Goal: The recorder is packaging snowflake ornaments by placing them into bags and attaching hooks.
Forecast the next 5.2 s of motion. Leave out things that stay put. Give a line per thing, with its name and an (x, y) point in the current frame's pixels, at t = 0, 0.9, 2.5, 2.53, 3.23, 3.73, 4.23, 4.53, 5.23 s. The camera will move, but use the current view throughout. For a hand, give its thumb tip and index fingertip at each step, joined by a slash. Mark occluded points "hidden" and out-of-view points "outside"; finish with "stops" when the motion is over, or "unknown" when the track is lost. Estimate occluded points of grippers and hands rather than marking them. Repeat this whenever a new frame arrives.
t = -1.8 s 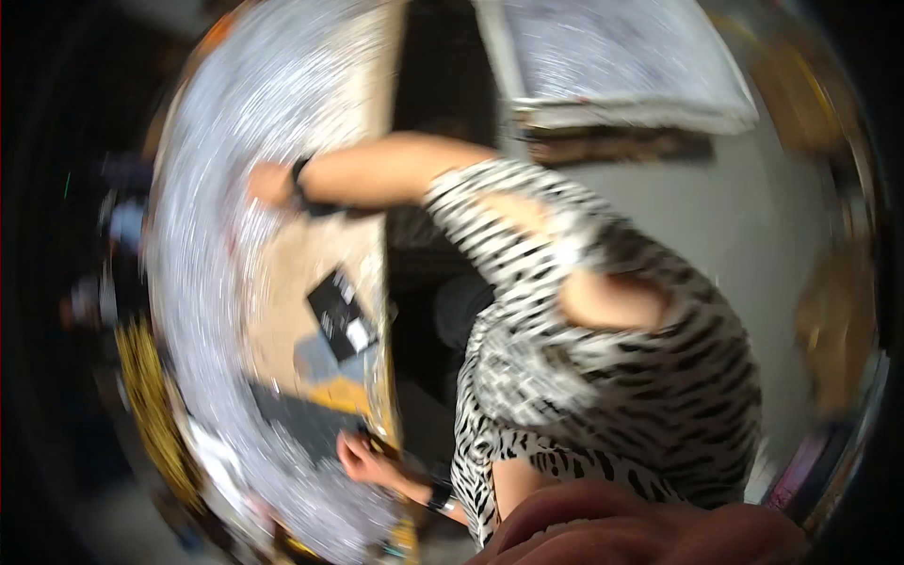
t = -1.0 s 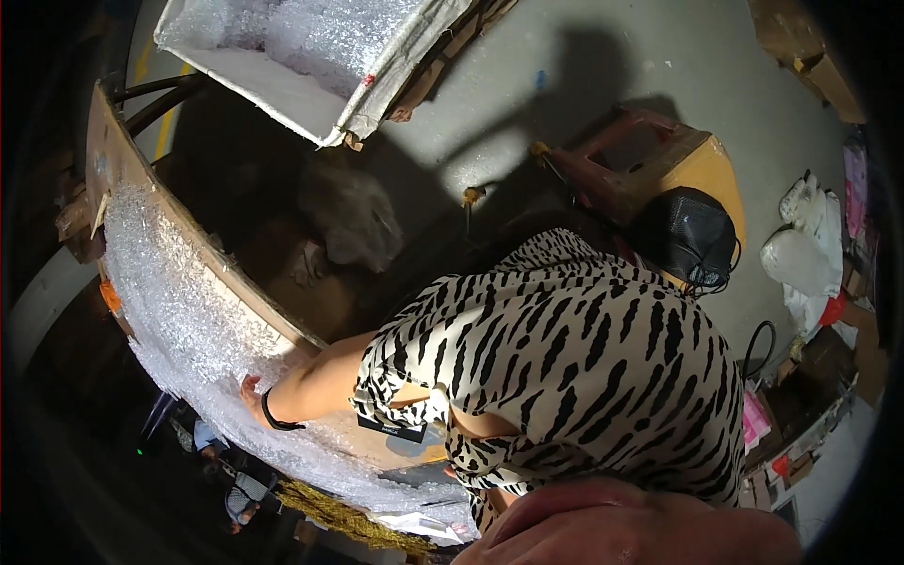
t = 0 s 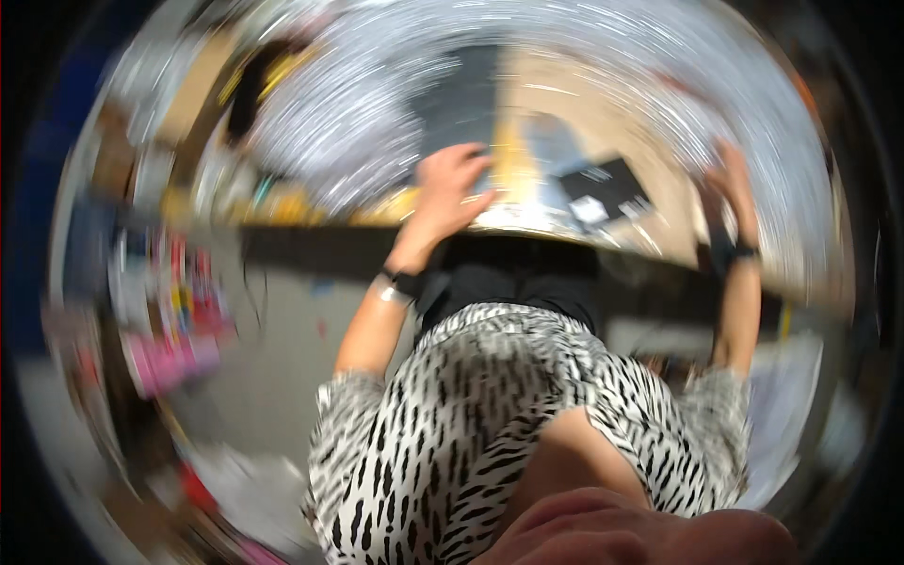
clear plastic snowflake ornament: hidden hidden hidden hidden (704, 171) (706, 161) (700, 157) (690, 145) (610, 152)
left hand: (493, 192)/(489, 161) (527, 145)/(520, 130) (514, 159)/(512, 152) (509, 162)/(506, 155) (491, 166)/(489, 158) (482, 155)/(478, 148) (484, 154)/(477, 148) (488, 162)/(483, 153) (516, 157)/(511, 143)
right hand: (707, 166)/(715, 144) (720, 102)/(731, 90) (746, 195)/(755, 204) (743, 196)/(751, 201) (702, 217)/(721, 228) (705, 206)/(728, 202) (700, 198)/(722, 194) (702, 176)/(720, 175) (674, 188)/(664, 178)

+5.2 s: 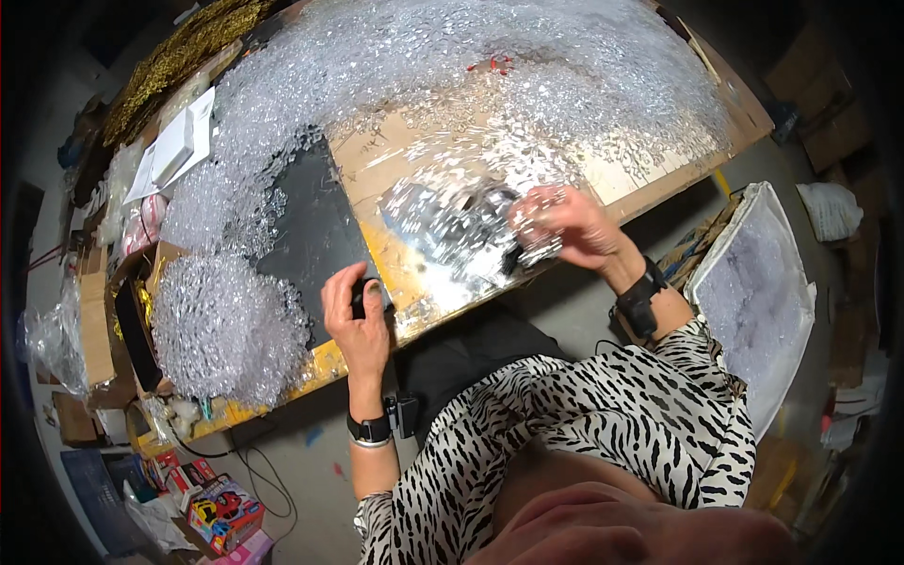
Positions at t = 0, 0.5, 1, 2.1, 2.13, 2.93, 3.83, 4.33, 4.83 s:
clear plastic snowflake ornament: (459, 219) (420, 253) (434, 274) (446, 271) (446, 271) (446, 269) (449, 276) (455, 278) (461, 277)
left hand: (379, 281)/(366, 265) (391, 279)/(399, 262) (361, 286)/(381, 276) (384, 290)/(391, 273) (384, 290)/(391, 273) (365, 287)/(391, 277) (365, 293)/(396, 299) (378, 294)/(400, 300) (394, 290)/(410, 298)
right hand: (539, 217)/(524, 209) (491, 274)/(475, 266) (488, 262)/(484, 271) (498, 254)/(487, 263) (499, 254)/(487, 262) (507, 244)/(493, 255) (507, 245)/(495, 256) stops

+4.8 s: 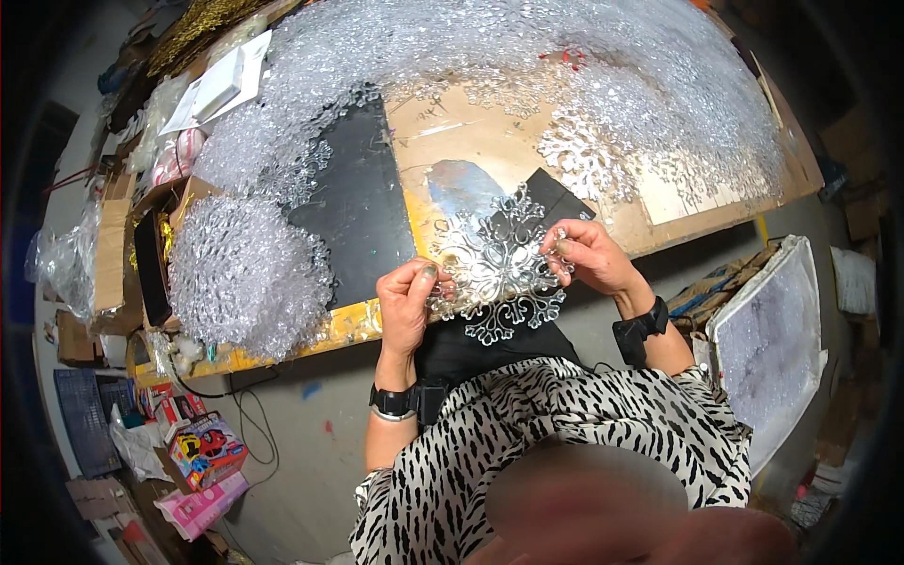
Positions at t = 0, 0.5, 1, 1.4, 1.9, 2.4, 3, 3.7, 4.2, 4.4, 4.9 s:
clear plastic snowflake ornament: (499, 266) (496, 282) (500, 274) (480, 254) (484, 251) (492, 249) (487, 240) (484, 234) stops
left hand: (429, 266)/(443, 277) (445, 270)/(451, 271) (446, 273)/(450, 264) (413, 260)/(423, 253) (420, 251)/(431, 239) (428, 256)/(439, 243) (419, 258)/(428, 246) (427, 261)/(410, 230) (422, 263)/(415, 243) (424, 264)/(419, 244) (444, 332)/(442, 320)
right hand: (556, 244)/(544, 250) (551, 263)/(540, 268) (552, 246)/(538, 258) (612, 207)/(591, 199) (611, 181)/(613, 147) (613, 186)/(612, 152) (606, 182)/(609, 157) (559, 293)/(556, 285) (562, 336)/(555, 331) (578, 340)/(570, 341) (561, 359)/(575, 358)

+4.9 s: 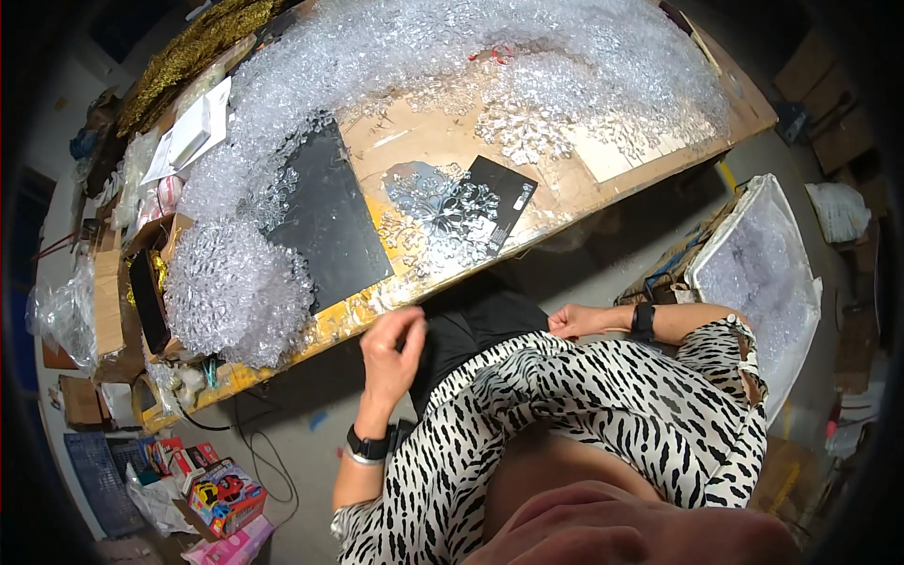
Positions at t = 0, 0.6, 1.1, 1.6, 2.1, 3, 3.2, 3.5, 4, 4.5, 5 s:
white tissue: hidden hidden hidden hidden hidden hidden hidden hidden (619, 321) (469, 233) (457, 235)
left hand: (420, 324)/(416, 312) (427, 399)/(417, 408) (407, 329)/(396, 310) (373, 260)/(361, 243) (371, 260)/(361, 244) (373, 257)/(362, 241) (373, 260)/(361, 244) (372, 260)/(360, 243) (370, 261)/(360, 243) (446, 285)/(429, 218) (428, 251)/(425, 243)
right hand: (548, 339)/(562, 336) (572, 336)/(576, 346) (575, 345)/(575, 353) (582, 345)/(587, 360) (589, 337)/(598, 342) (549, 329)/(556, 333) (554, 330)/(559, 334) (579, 344)/(584, 347) (626, 319)/(633, 326) (499, 230)/(508, 254) (470, 241)/(460, 250)

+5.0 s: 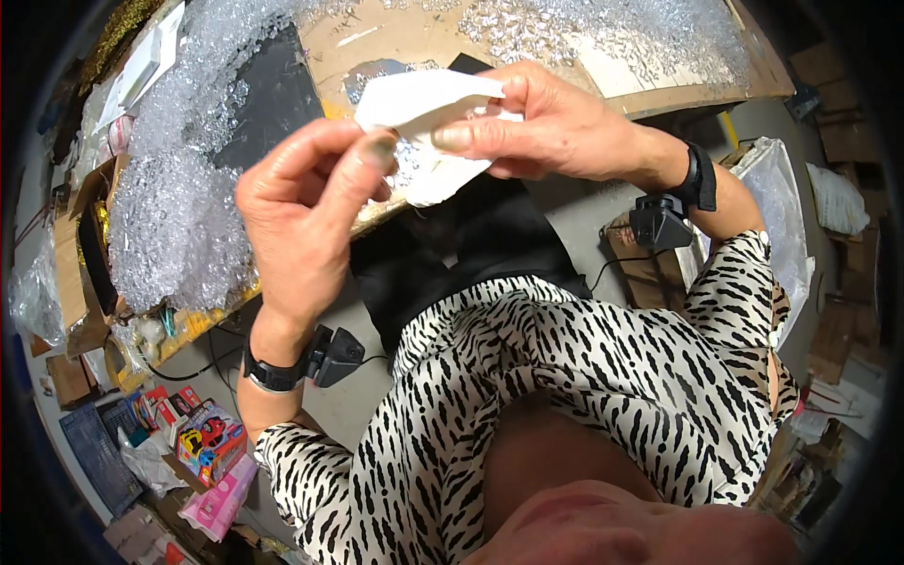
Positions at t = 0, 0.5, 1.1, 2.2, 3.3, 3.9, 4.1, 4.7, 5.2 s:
white tissue: (428, 130) (375, 256) (394, 267) (302, 246) hidden hidden hidden hidden hidden
left hand: (385, 151)/(383, 140) (163, 393)/(138, 127) (133, 317)/(141, 106) (66, 273)/(94, 120) unknown
right hand: (445, 138)/(431, 151) (396, 152)/(364, 171) (387, 150)/(349, 178) (286, 167)/(267, 215) unknown

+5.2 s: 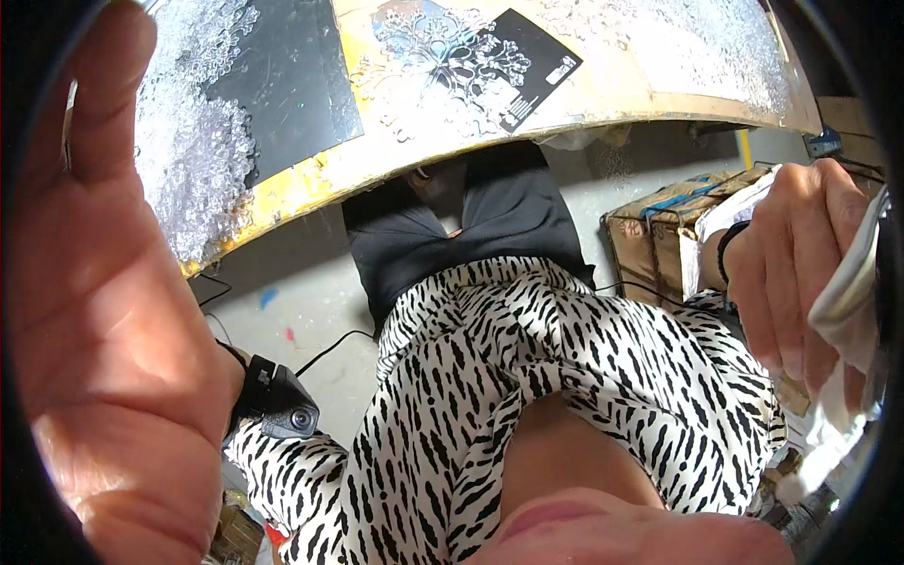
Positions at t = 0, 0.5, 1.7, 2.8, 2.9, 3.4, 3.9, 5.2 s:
white tissue: (845, 332) (842, 332) (493, 120) (393, 267) (430, 215) (375, 303) (488, 229) (442, 62)

